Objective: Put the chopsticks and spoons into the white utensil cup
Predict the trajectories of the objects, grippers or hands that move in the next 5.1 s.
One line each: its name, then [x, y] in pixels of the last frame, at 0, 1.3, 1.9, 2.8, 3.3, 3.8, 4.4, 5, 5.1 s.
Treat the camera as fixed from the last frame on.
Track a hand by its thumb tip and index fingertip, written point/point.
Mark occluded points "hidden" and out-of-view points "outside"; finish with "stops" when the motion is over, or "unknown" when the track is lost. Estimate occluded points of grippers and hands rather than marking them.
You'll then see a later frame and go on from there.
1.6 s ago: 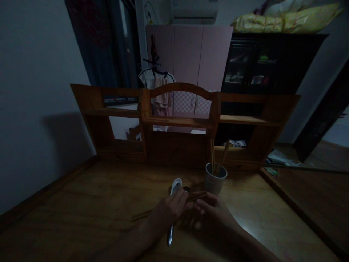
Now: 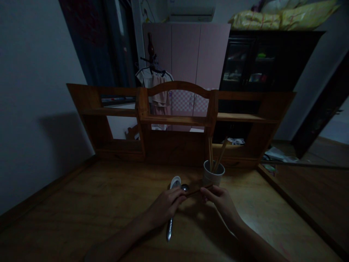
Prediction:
pair of dark brown chopsticks: [181, 195] [180, 196] [180, 196] [180, 197] [184, 189] [188, 188] [193, 194] [202, 187] [202, 187]
left hand: [185, 197]/[188, 199] [185, 196]/[186, 202] [184, 196]/[185, 202] [183, 198]/[186, 200] [180, 189]/[182, 192] [179, 188]/[179, 194] [183, 192]/[183, 199] [174, 185]/[177, 190] [175, 185]/[177, 191]
right hand: [203, 189]/[203, 197] [202, 191]/[199, 190] [202, 191]/[198, 190] [202, 190]/[199, 191] [207, 186]/[204, 187] [212, 185]/[208, 185] [203, 192]/[198, 189] [213, 184]/[208, 184] [213, 184]/[208, 184]

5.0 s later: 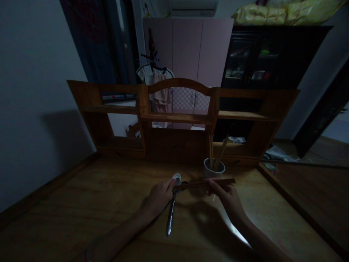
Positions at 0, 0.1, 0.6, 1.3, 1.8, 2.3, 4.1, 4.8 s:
pair of dark brown chopsticks: [202, 184] [202, 184] [200, 187] [200, 187] [200, 187] [200, 186] [232, 161] [225, 157]
left hand: [174, 182]/[177, 187] [175, 182]/[177, 188] [173, 177]/[170, 191] [175, 179]/[170, 191] [174, 179]/[170, 193] [174, 179]/[170, 194] [173, 178]/[173, 189] [172, 179]/[174, 189]
right hand: [213, 181]/[208, 182] [212, 181]/[208, 182] [209, 183]/[205, 185] [209, 183]/[206, 185] [210, 183]/[206, 185] [209, 184]/[205, 182] [237, 155]/[237, 161] [224, 154]/[227, 159]

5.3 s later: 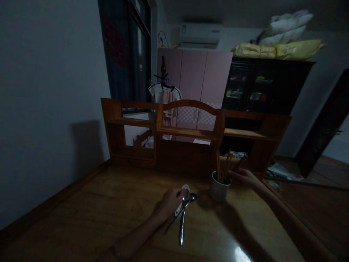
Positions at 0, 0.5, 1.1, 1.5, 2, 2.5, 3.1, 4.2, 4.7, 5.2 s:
metal spoon with wide patterned handle: [184, 215] [184, 215] [184, 215] [184, 215] [184, 215] [184, 217] [186, 218] [201, 220] [229, 165] [226, 167]
white ceramic soup spoon: [182, 202] [182, 202] [182, 202] [182, 202] [182, 202] [182, 202] [185, 193] [185, 192] [186, 191] [188, 191]
left hand: [185, 189]/[185, 199] [182, 188]/[181, 193] [184, 192]/[182, 191] [183, 194]/[183, 192] [186, 194]/[186, 189] [187, 197]/[184, 197] [190, 194]/[189, 196] [187, 189]/[189, 198] stops

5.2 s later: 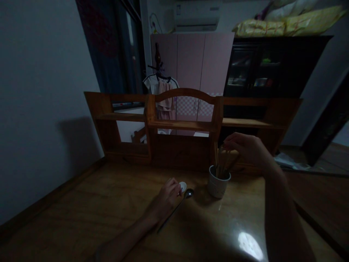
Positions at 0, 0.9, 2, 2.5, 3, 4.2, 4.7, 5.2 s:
metal spoon with wide patterned handle: [222, 162] [214, 169] stops
white ceramic soup spoon: [181, 188] [181, 188] [179, 188] [178, 190] [178, 189] [232, 144] [226, 162] [219, 170]
left hand: [179, 185]/[183, 195] [179, 185]/[183, 196] [181, 187]/[182, 191] [182, 193]/[179, 191] [177, 191]/[177, 190] [176, 182]/[180, 185] stops
right hand: [227, 142]/[225, 143] [212, 157]/[211, 160] [214, 151]/[213, 152] [209, 149]/[209, 152] [189, 184]/[185, 182] [240, 140]/[240, 140] [227, 156]/[230, 158] [217, 166]/[222, 168]

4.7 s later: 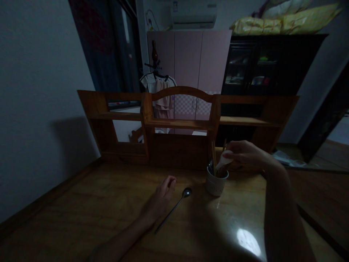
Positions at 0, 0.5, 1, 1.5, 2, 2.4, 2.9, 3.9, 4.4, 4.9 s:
white ceramic soup spoon: [224, 161] [217, 168] [216, 173] stops
long thin metal spoon: [174, 208] [174, 208] [174, 208] [174, 208] [174, 208] [174, 208] [174, 208] [175, 208] [176, 197] [177, 184]
left hand: [174, 182]/[177, 184] [175, 182]/[177, 183] [176, 183]/[178, 183] [176, 183]/[178, 184] [175, 184]/[177, 183] [176, 184]/[177, 183] [176, 184]/[177, 183] [181, 201]/[179, 200] [179, 196]/[178, 198] [176, 185]/[178, 189]
right hand: [225, 155]/[228, 156] [214, 165]/[220, 166] [216, 173]/[222, 175] [209, 169]/[221, 176] [208, 153]/[210, 154] [205, 157]/[211, 163] [204, 158]/[209, 165] [205, 158]/[208, 161] [208, 148]/[209, 152] [190, 173]/[187, 169]

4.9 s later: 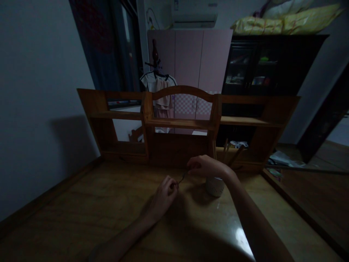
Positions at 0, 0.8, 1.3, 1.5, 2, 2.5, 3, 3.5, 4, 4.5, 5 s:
long thin metal spoon: [178, 184] [182, 185] [181, 185] [182, 184] [181, 184] [181, 183] [186, 168] [252, 142] [238, 155] [231, 162] [226, 168]
left hand: [176, 185]/[178, 189] [179, 188]/[179, 192] [178, 188]/[179, 192] [178, 187]/[179, 191] [179, 188]/[180, 191] [177, 186]/[179, 190] [176, 185]/[178, 187] [175, 183]/[176, 179] stops
right hand: [190, 173]/[188, 168] [184, 181]/[185, 178] [184, 182]/[183, 180] [184, 181]/[184, 179] [184, 181]/[182, 178] [185, 182]/[184, 179] [196, 162]/[198, 159] [267, 132]/[269, 135] [244, 146]/[245, 148] [234, 151]/[236, 154] [229, 164]/[231, 165]

